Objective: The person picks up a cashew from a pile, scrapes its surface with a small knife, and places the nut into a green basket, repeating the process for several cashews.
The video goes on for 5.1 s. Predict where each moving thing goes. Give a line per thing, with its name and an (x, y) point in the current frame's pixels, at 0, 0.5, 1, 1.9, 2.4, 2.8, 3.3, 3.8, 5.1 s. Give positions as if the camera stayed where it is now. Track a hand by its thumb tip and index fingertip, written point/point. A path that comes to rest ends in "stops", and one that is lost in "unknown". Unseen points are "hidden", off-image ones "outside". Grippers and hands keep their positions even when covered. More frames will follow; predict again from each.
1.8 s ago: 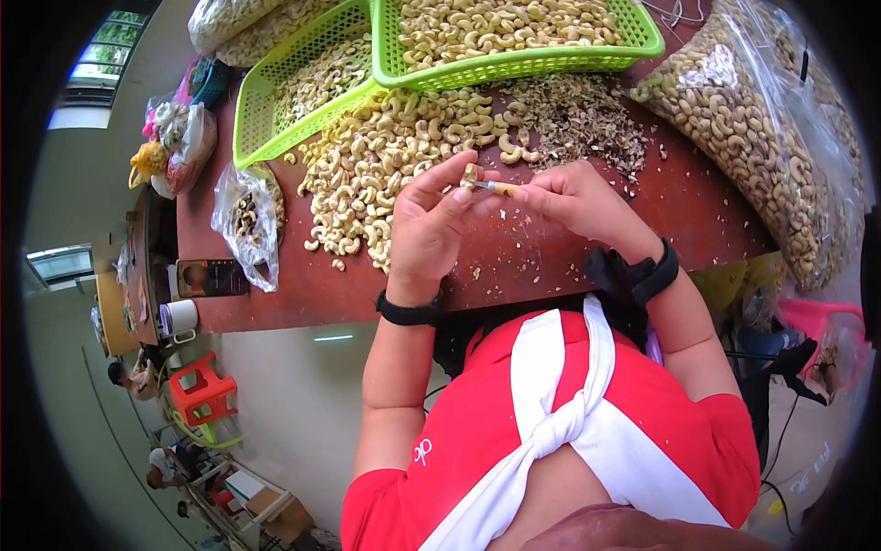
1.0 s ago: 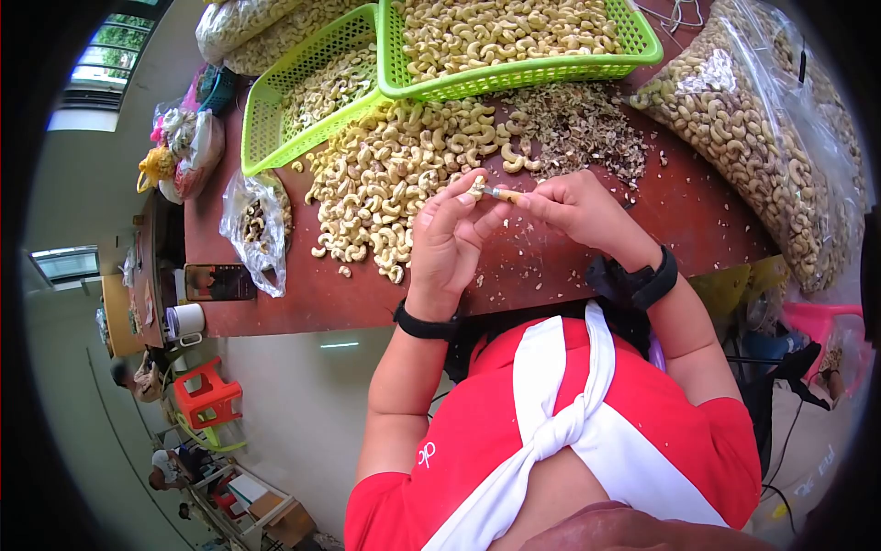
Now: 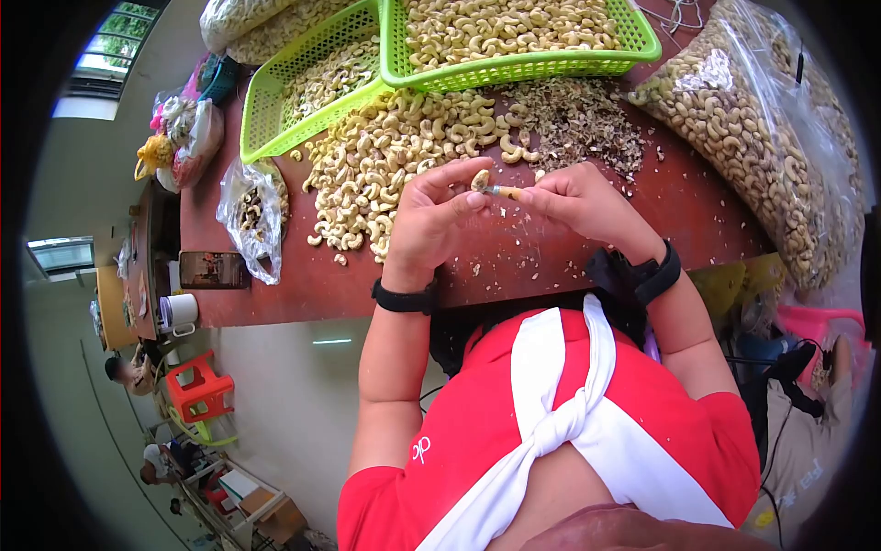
small knife: (505, 191) (507, 189) (505, 193) (509, 175) (488, 180) (484, 179) (488, 167) (483, 177) (480, 176)
cashew nut: (480, 180) (483, 184) (481, 184) (464, 170) (462, 169) (459, 164) (459, 168) stops
left hand: (480, 197)/(483, 159) (479, 198)/(483, 175) (482, 197)/(482, 179) (458, 182)/(468, 157) (455, 180)/(461, 160) (453, 178)/(463, 158) (458, 180)/(469, 167) (444, 179)/(451, 154) (448, 185)/(450, 162)
right hand: (521, 197)/(550, 221) (522, 195)/(548, 220) (520, 199)/(542, 220) (528, 184)/(551, 208) (505, 186)/(526, 209) (498, 184)/(519, 208) (501, 175)/(521, 197) (497, 185)/(518, 205) (494, 183)/(516, 205)

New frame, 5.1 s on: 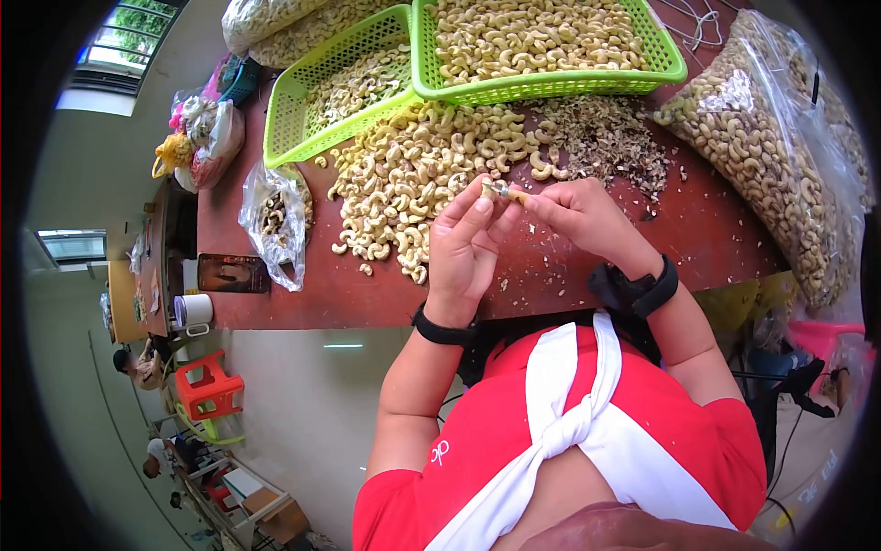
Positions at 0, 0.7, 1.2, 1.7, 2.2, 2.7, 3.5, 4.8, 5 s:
small knife: (515, 194) (509, 198) (511, 196) (540, 173) (609, 160) (577, 169) (567, 176) (564, 177) (585, 173)
cashew nut: (489, 187) (482, 186) (486, 184) (517, 207) hidden hidden hidden hidden hidden
cashew nut: hidden hidden hidden hidden hidden (542, 192) (506, 181) (428, 173) hidden
left hand: (484, 202)/(485, 179) (480, 202)/(479, 186) (483, 200)/(484, 181) (509, 213)/(513, 196) (528, 152)/(527, 136) (530, 175)/(533, 167) (495, 193)/(501, 169) (435, 191)/(414, 175) (388, 117)/(344, 97)
right hand: (529, 202)/(549, 224) (526, 207)/(542, 225) (530, 204)/(545, 225) (555, 182)/(571, 210) (617, 171)/(623, 202) (596, 177)/(605, 202) (583, 187)/(597, 213) (579, 191)/(596, 214) (599, 185)/(608, 209)

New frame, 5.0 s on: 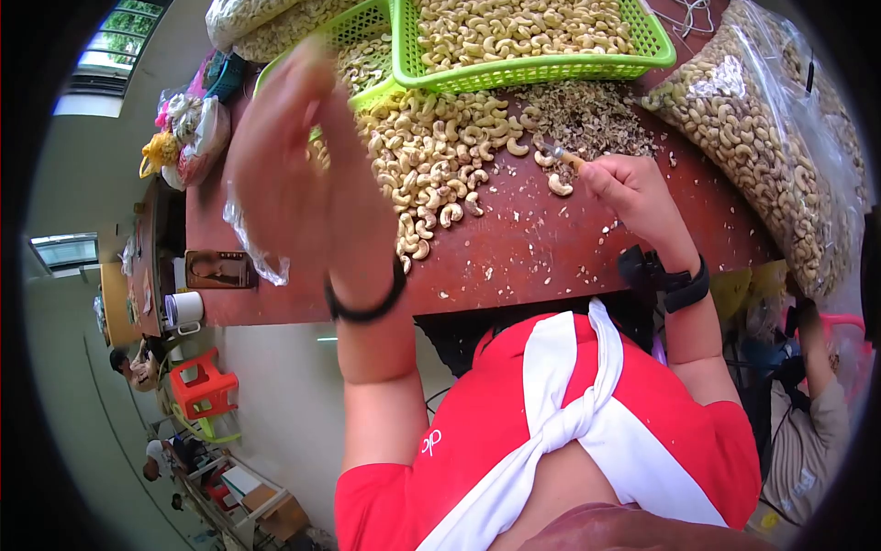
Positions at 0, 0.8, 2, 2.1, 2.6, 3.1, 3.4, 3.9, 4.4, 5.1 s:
small knife: (569, 158) (534, 173) (481, 198) (479, 203) (477, 203) (481, 201) (493, 182) (478, 188) (472, 191) (479, 185)
left hand: (354, 104)/(305, 88) (449, 198)/(447, 179) (448, 217)/(455, 184) (449, 215)/(455, 180) (462, 226)/(463, 190) (467, 215)/(465, 190) (454, 199)/(463, 183) (446, 190)/(449, 167) (448, 192)/(450, 168) (454, 192)/(451, 175)
right hand: (583, 170)/(593, 195) (551, 186)/(573, 206) (501, 207)/(529, 218) (502, 211)/(529, 222) (497, 211)/(527, 222) (499, 206)/(527, 221) (511, 191)/(540, 210) (499, 197)/(524, 213) (493, 198)/(517, 212) (499, 194)/(526, 210)

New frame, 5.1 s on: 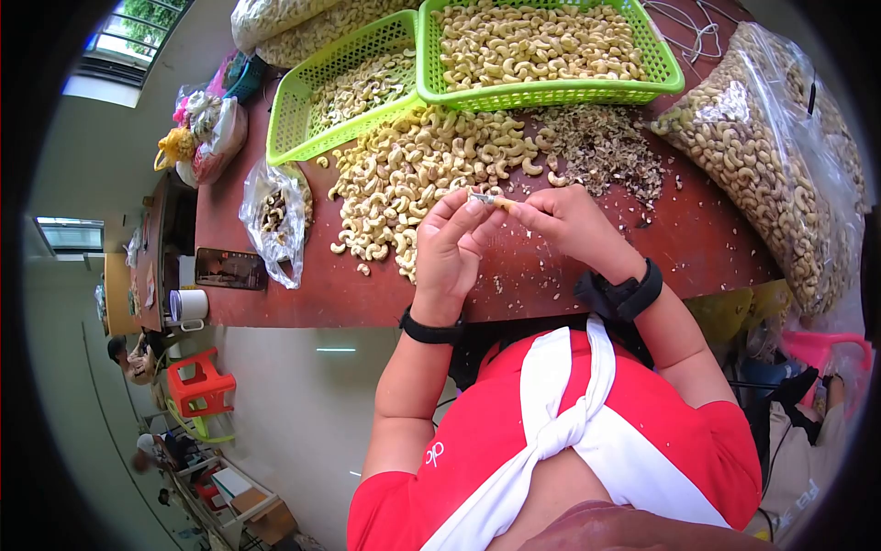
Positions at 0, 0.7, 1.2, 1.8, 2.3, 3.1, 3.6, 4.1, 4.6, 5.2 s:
small knife: (497, 201) (500, 205) (509, 196) (491, 202) (487, 204) (494, 203) (497, 204) (512, 206) (529, 182) (508, 201)
cashew nut: (475, 196) (478, 199) (480, 202) (466, 188) (461, 191) (468, 194) (471, 206) (489, 203) (494, 211) (483, 187)
left hand: (473, 206)/(470, 190) (476, 209)/(473, 192) (465, 208)/(474, 204) (463, 203)/(461, 188) (460, 206)/(462, 195) (464, 202)/(464, 191) (469, 207)/(468, 197) (481, 203)/(485, 199) (483, 213)/(492, 212) (476, 199)/(474, 183)
right hand: (516, 210)/(539, 227) (519, 214)/(539, 228) (522, 205)/(542, 223) (513, 212)/(534, 228) (510, 212)/(529, 225) (512, 214)/(533, 230) (516, 215)/(534, 228) (530, 214)/(547, 227) (544, 195)/(566, 213) (525, 211)/(544, 227)

